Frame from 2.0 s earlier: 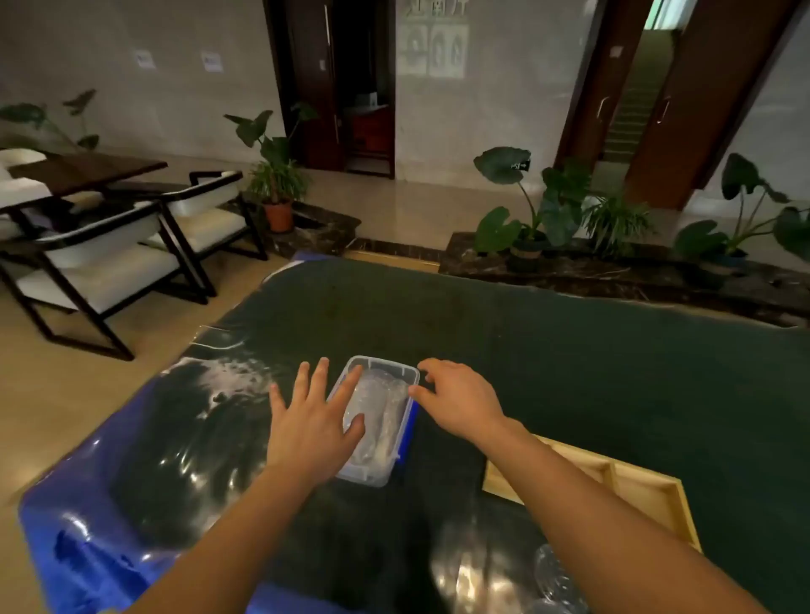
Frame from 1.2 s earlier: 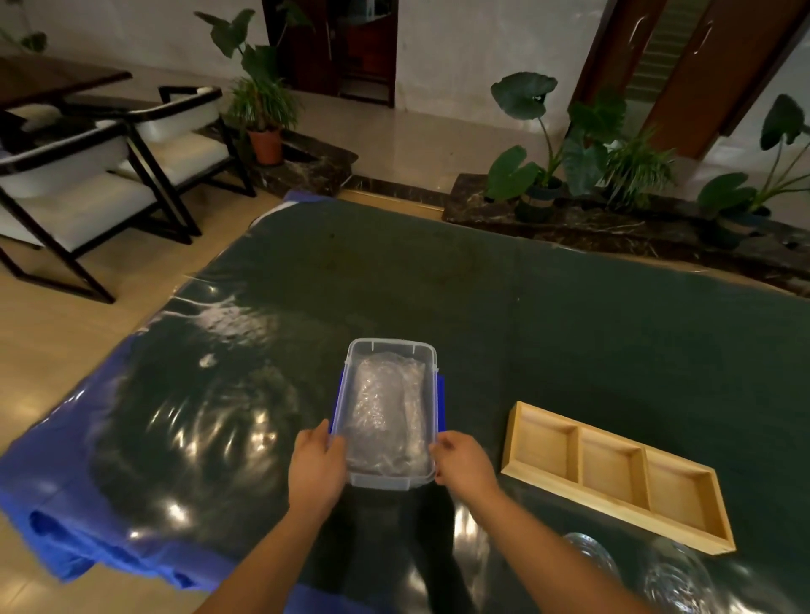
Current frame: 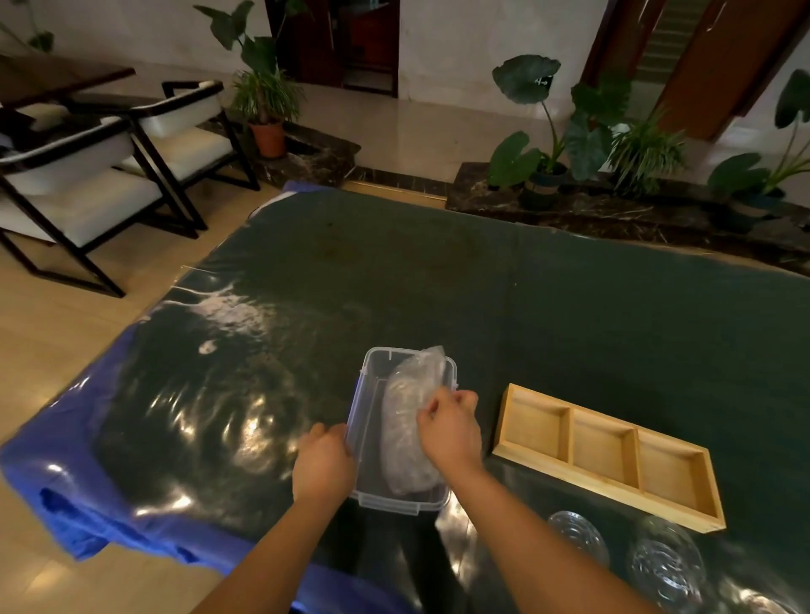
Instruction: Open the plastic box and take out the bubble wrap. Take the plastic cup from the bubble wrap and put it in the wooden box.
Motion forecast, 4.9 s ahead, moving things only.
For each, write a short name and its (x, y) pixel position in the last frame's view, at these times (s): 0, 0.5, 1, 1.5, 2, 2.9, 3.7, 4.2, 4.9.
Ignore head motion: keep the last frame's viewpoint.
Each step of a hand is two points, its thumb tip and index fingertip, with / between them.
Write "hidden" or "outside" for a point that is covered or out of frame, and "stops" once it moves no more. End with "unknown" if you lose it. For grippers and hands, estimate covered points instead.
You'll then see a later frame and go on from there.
clear plastic box with blue latches: (399, 430) (413, 441) stops
clear plastic wrap bag: (413, 422) (443, 399) (446, 415) (466, 409) (463, 411) (466, 405) (505, 406) (465, 399) (479, 364)
left hand: (341, 447)/(346, 437) (430, 445)/(431, 382) (408, 452)/(447, 407) (464, 401)/(436, 350) (460, 371)/(438, 373) (422, 341)/(392, 301) (425, 331)/(437, 345) (416, 301)/(429, 327) (422, 331)/(398, 304)
right hand: (423, 406)/(427, 407) (434, 382)/(440, 380) (471, 349)/(462, 356) (486, 330)/(484, 341) (484, 384)/(470, 365) (515, 305)/(511, 309) (557, 304)/(568, 277) (469, 372)/(477, 319) (507, 357)/(503, 371)

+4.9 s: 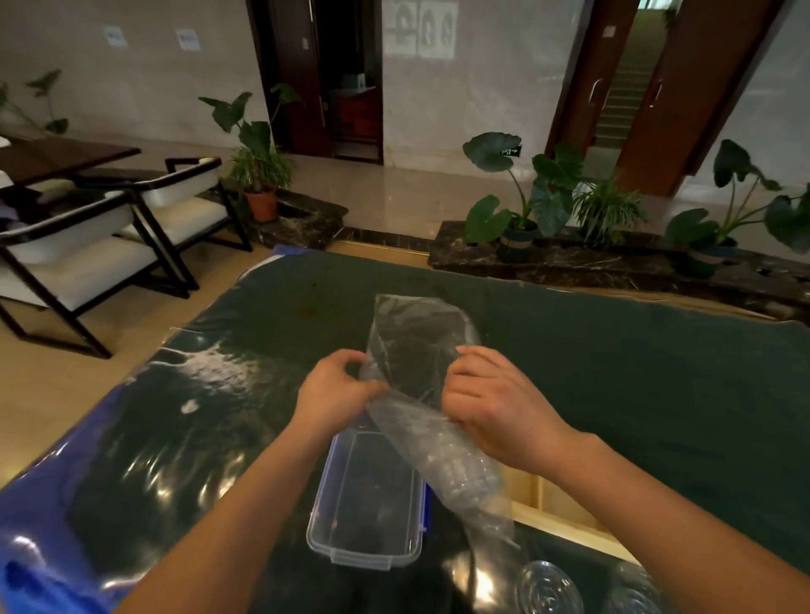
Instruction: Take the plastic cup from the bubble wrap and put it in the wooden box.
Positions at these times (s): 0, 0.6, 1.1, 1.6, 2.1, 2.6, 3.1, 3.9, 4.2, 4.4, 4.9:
clear plastic wrap bag: (433, 411) (451, 392) (474, 364) (472, 379) (483, 437) (499, 461) (499, 469) (430, 429) (418, 411) (415, 405) (409, 397)
stack of round clear plastic cup lids: hidden hidden hidden hidden hidden hidden hidden (503, 376) (592, 357) (575, 391) (531, 451)
left hand: (384, 383)/(365, 359) (350, 428)/(366, 431) (413, 391)/(470, 414) (394, 385)/(431, 400) (398, 410)/(408, 403) (405, 424)/(427, 429) (411, 431)/(432, 438) (361, 421)/(391, 429) (344, 418)/(372, 421) stops
right hand: (457, 404)/(452, 417) (466, 376)/(489, 371) (474, 373)/(502, 378) (480, 422)/(496, 440) (471, 395)/(444, 398) (434, 426)/(430, 411) (447, 426)/(439, 408) (508, 376)/(522, 357) (608, 350)/(619, 345) (591, 386)/(597, 387) (535, 443)/(549, 448)

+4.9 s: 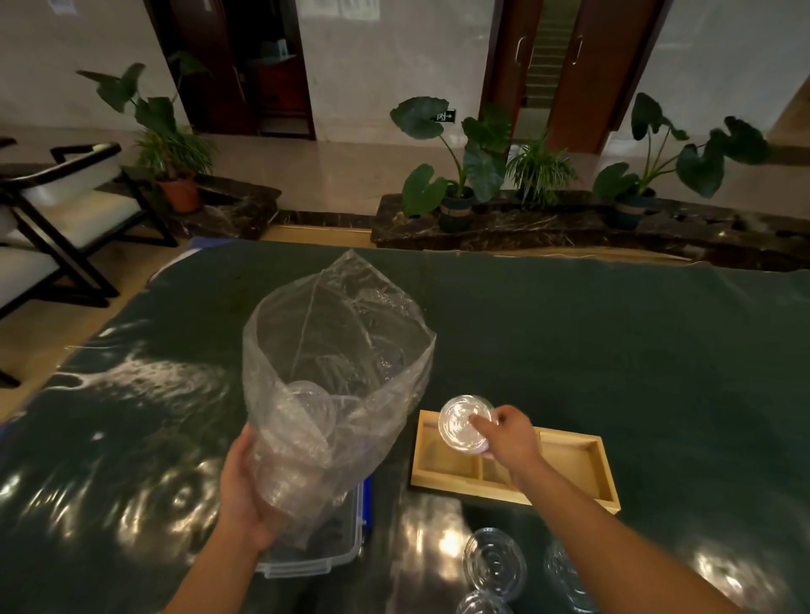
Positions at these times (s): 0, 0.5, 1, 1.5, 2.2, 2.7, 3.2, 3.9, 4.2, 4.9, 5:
clear plastic wrap bag: (329, 392) (316, 395) (326, 396) (333, 396) (411, 429) (424, 435) (429, 434) (414, 431) (418, 435) (388, 445) (387, 446)
stack of round clear plastic cup lids: (467, 424) (445, 437) (445, 447) (446, 447) hidden hidden hidden hidden hidden hidden hidden
stack of round clear plastic cup lids: hidden hidden hidden hidden hidden hidden hidden (354, 439) (349, 432) (359, 453) (361, 453)
left hand: (258, 424)/(294, 418) (263, 453)/(303, 452) (253, 447)/(285, 446) (252, 445)/(288, 441) (299, 419)/(342, 417) (307, 414)/(344, 419) (310, 405)/(352, 414) (307, 415)/(326, 413) (306, 413)/(324, 410) (283, 409)/(315, 414) (281, 410)/(311, 413)
right hand: (470, 416)/(484, 419) (453, 423)/(463, 426) (452, 439)/(462, 420) (452, 434)/(462, 418) (378, 412)/(365, 401) (342, 420)/(339, 405) (334, 429)/(339, 420) (357, 431)/(352, 404) (350, 421)/(348, 387) (363, 452)/(347, 434) (362, 460)/(346, 437)

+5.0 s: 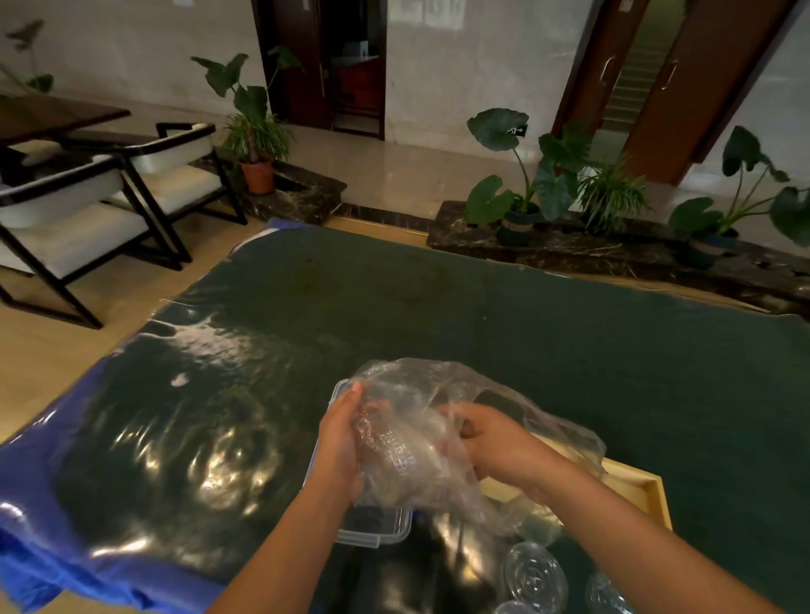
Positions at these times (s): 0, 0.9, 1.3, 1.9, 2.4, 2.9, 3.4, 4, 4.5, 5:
clear plastic wrap bag: (453, 439) (445, 433) (415, 410) (402, 382) (382, 385) (392, 388) (400, 391) (429, 403) (490, 434) (496, 460)
stack of round clear plastic cup lids: (437, 439) (445, 402) (503, 383) (598, 418) (562, 467) (560, 475) stops
stack of round clear plastic cup lids: hidden hidden (423, 431) (412, 415) (406, 418) (411, 419) (413, 425) (427, 427) (433, 435) (418, 467)
left hand: (361, 386)/(383, 395) (348, 392)/(369, 399) (342, 391)/(377, 397) (331, 391)/(357, 388) (322, 399)/(348, 390) (327, 397)/(351, 387) (331, 398)/(357, 393) (344, 387)/(369, 387) (380, 375)/(405, 384) (388, 381)/(402, 386)
right hand: (438, 445)/(423, 421) (450, 408)/(450, 357) (514, 390)/(520, 345) (606, 423)/(614, 402) (581, 469)/(581, 446) (572, 468)/(579, 462) (571, 470)/(578, 458) (629, 392)/(623, 393) (458, 425)/(454, 413) (415, 458)/(415, 435)

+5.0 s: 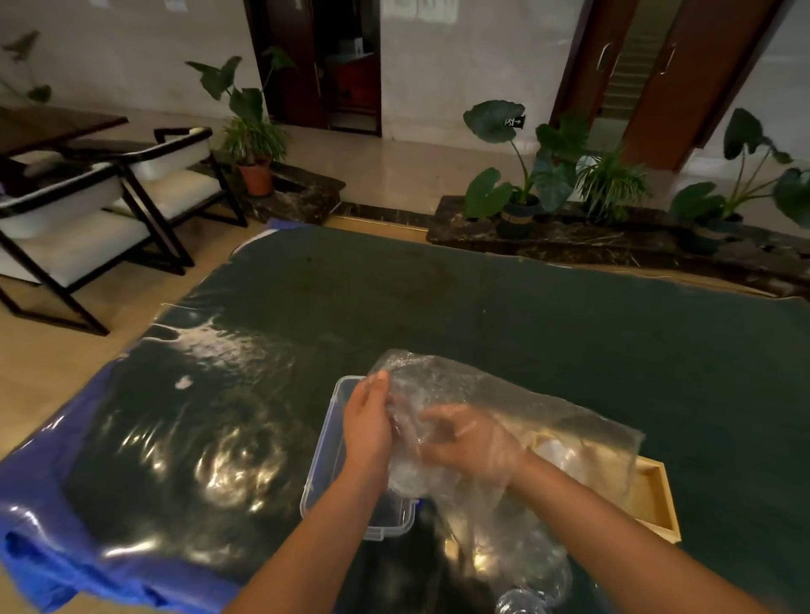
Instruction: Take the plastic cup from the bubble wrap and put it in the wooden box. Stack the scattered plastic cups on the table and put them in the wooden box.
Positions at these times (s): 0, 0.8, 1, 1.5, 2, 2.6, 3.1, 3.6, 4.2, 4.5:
clear plastic wrap bag: (494, 449) (466, 431) (421, 428) (427, 407) (432, 411) (430, 432) (421, 429) (444, 394) (335, 403) (270, 424)
stack of round clear plastic cup lids: (415, 458) (456, 418) (512, 400) (677, 438) (632, 478) (626, 480) (629, 485) stops
left hand: (385, 375)/(399, 380) (371, 380)/(380, 385) (357, 383)/(366, 388) (380, 386)/(390, 397) (405, 392)/(411, 402) (410, 403)/(417, 413) (398, 405)/(397, 409) (393, 404)/(402, 417) (268, 448)/(248, 441) (200, 459)/(181, 476)
right hand: (413, 450)/(413, 427) (455, 419)/(466, 387) (514, 410)/(530, 371) (681, 444)/(701, 425) (639, 498)/(634, 476) (605, 499)/(616, 475) (637, 491)/(637, 483) (549, 507)/(550, 453) (390, 410)/(379, 417) (345, 438)/(346, 429)

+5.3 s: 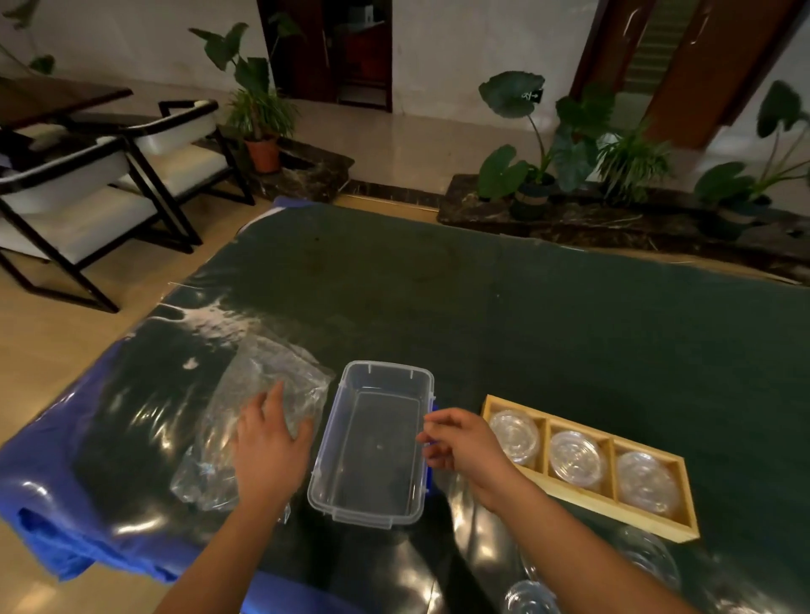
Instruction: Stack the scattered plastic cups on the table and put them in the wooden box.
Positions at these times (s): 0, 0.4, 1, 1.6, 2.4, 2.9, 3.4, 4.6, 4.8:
round clear plastic cup lid: (532, 600) (532, 600) (532, 600) outside (503, 558) (493, 547) (499, 552) stops
round clear plastic cup lid: outside outside outside outside (743, 605) (648, 565) (639, 571) outside (662, 606)
round clear plastic cup lid: (643, 553) (643, 553) (643, 553) (643, 553) (643, 553) (643, 553) (634, 566) outside (656, 604)
left hand: (307, 422)/(277, 389) (387, 422)/(362, 378) (521, 523)/(503, 472) outside/(518, 599) (508, 565)/(509, 547) (500, 553)/(496, 533) (519, 568)/(505, 539) (523, 573)/(514, 547) (521, 566)/(510, 540)
right hand: (426, 427)/(422, 421) (482, 436)/(479, 428) (632, 542)/(626, 529) outside (740, 602)/(748, 610) (647, 559)/(680, 552) (634, 569)/(653, 564) outside (655, 598)/(674, 595)

